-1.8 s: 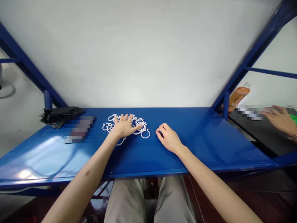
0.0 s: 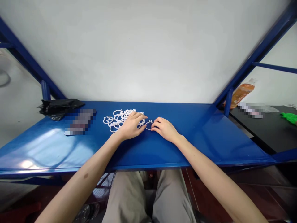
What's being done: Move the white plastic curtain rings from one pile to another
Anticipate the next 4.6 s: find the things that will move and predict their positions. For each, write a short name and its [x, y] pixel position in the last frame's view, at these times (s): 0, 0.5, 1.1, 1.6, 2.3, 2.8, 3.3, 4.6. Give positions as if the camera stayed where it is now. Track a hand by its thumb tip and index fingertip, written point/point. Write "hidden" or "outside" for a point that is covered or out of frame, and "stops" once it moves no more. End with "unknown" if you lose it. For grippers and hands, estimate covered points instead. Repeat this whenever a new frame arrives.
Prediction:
white plastic curtain ring: [150, 125] [151, 122] [151, 126] [171, 121] hidden hidden [171, 122] [171, 122]
white plastic curtain ring: hidden hidden hidden hidden [143, 117] [145, 115] [153, 123] [151, 128]
left hand: [145, 124]/[148, 119] [149, 120]/[150, 118] [150, 123]/[151, 124] [136, 120]/[142, 116] [142, 115]/[143, 115] [143, 114]/[143, 112] [147, 118]/[146, 114] [150, 122]/[151, 124]
right hand: [151, 129]/[152, 128] [155, 122]/[154, 117] [153, 126]/[152, 127] [174, 118]/[172, 117] [167, 118]/[165, 118] [160, 121]/[159, 121] [155, 123]/[157, 122] [153, 127]/[152, 129]

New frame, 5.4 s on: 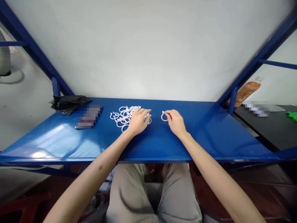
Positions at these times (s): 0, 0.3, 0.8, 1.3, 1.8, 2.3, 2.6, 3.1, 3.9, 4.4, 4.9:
white plastic curtain ring: [165, 116] [175, 115] [173, 115] [170, 115] stops
white plastic curtain ring: hidden hidden [152, 119] [156, 122] [165, 115] [176, 116] hidden hidden hidden hidden hidden
white plastic curtain ring: hidden hidden hidden hidden hidden [147, 121] [149, 121] [154, 123] [159, 121] [158, 122] [156, 124]
left hand: [150, 115]/[152, 111] [143, 115]/[144, 116] [148, 115]/[147, 118] [154, 119]/[155, 121] [151, 117]/[153, 117] [146, 118]/[146, 118] [148, 116]/[148, 115] [155, 120]/[154, 116] [145, 118]/[154, 118] [154, 119]/[155, 120] [153, 120]/[154, 123]
right hand: [167, 114]/[164, 114] [178, 113]/[176, 112] [164, 116]/[164, 114] [158, 121]/[156, 122] [168, 113]/[166, 113] [177, 114]/[176, 113] [173, 112]/[173, 111] [159, 121]/[159, 121] [161, 119]/[161, 120] [161, 119]/[160, 119] [158, 122]/[158, 125]

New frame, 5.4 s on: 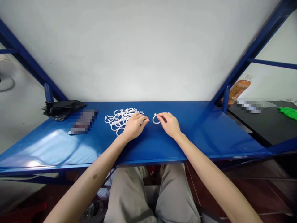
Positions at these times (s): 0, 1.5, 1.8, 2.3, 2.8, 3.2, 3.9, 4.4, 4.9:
white plastic curtain ring: hidden [151, 123] [151, 121] [151, 125] [173, 110] [170, 113] hidden hidden hidden
left hand: [147, 120]/[149, 121] [151, 120]/[148, 118] [149, 119]/[147, 117] [147, 123]/[148, 121] [145, 119]/[145, 117] [143, 121]/[142, 122] [144, 122]/[145, 124] [151, 123]/[150, 125] [147, 120]/[148, 119]
right hand: [159, 116]/[157, 117] [153, 124]/[152, 120] [154, 122]/[153, 118] [152, 125]/[150, 125] [175, 108]/[172, 107] [171, 110]/[169, 110] [173, 107]/[172, 106] [152, 120]/[151, 118] [153, 121]/[152, 120]

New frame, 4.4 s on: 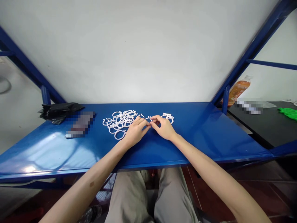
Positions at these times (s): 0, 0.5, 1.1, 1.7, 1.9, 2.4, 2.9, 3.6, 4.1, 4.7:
white plastic curtain ring: [148, 121] [149, 125] [149, 130] [148, 126] [154, 119] [163, 117] hidden hidden hidden hidden
white plastic curtain ring: [141, 118] [141, 118] [141, 118] [141, 118] [141, 118] [142, 121] [149, 121] [153, 125] [150, 127] [164, 118]
left hand: [150, 125]/[149, 128] [146, 123]/[147, 121] [147, 127]/[147, 131] [146, 122]/[147, 124] [143, 120]/[144, 117] [142, 123]/[143, 124] [148, 125]/[149, 125] [152, 129]/[153, 131] [147, 125]/[149, 127] [135, 119]/[136, 115]
right hand: [151, 123]/[150, 120] [152, 124]/[151, 123] [151, 129]/[150, 132] [149, 130]/[149, 130] [154, 123]/[153, 123] [161, 119]/[160, 120] [151, 128]/[150, 128] [155, 123]/[154, 122] [152, 126]/[152, 129] [165, 116]/[164, 115]

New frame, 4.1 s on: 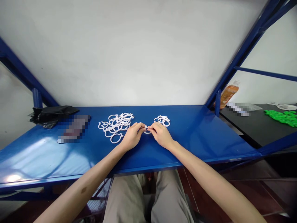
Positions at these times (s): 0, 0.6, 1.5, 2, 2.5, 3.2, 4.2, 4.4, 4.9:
white plastic curtain ring: [147, 130] [160, 120] hidden hidden hidden hidden hidden hidden hidden
white plastic curtain ring: hidden hidden hidden hidden hidden [148, 127] [147, 129] [155, 120] [162, 118]
left hand: [144, 127]/[145, 129] [131, 122]/[132, 118] [132, 123]/[131, 118] [131, 123]/[132, 121] [133, 121]/[133, 118] [150, 130]/[148, 126] [145, 127]/[144, 133] [142, 123]/[141, 121] [135, 123]/[134, 124]
right hand: [149, 128]/[149, 131] [162, 118]/[160, 118] [164, 119]/[163, 120] [165, 117]/[164, 118] [162, 119]/[161, 120] [151, 125]/[150, 125] [148, 128]/[146, 131] [157, 118]/[155, 118] [164, 114]/[164, 115]

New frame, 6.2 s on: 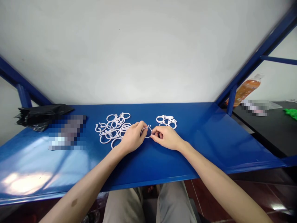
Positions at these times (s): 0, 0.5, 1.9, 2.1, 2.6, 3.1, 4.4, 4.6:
white plastic curtain ring: [147, 132] [148, 136] [151, 130] [151, 132] [158, 123] [171, 122] hidden hidden
left hand: [146, 129]/[146, 129] [147, 132]/[147, 133] [148, 128]/[147, 133] [148, 128]/[146, 135] [145, 127]/[145, 125] [129, 129]/[134, 124] [141, 125]/[146, 125] [136, 127]/[144, 126]
right hand: [152, 135]/[152, 136] [153, 135]/[152, 137] [154, 129]/[152, 128] [153, 130]/[151, 132] [160, 120]/[158, 120] [171, 116]/[169, 115] [151, 130]/[151, 132] [155, 125]/[154, 123]

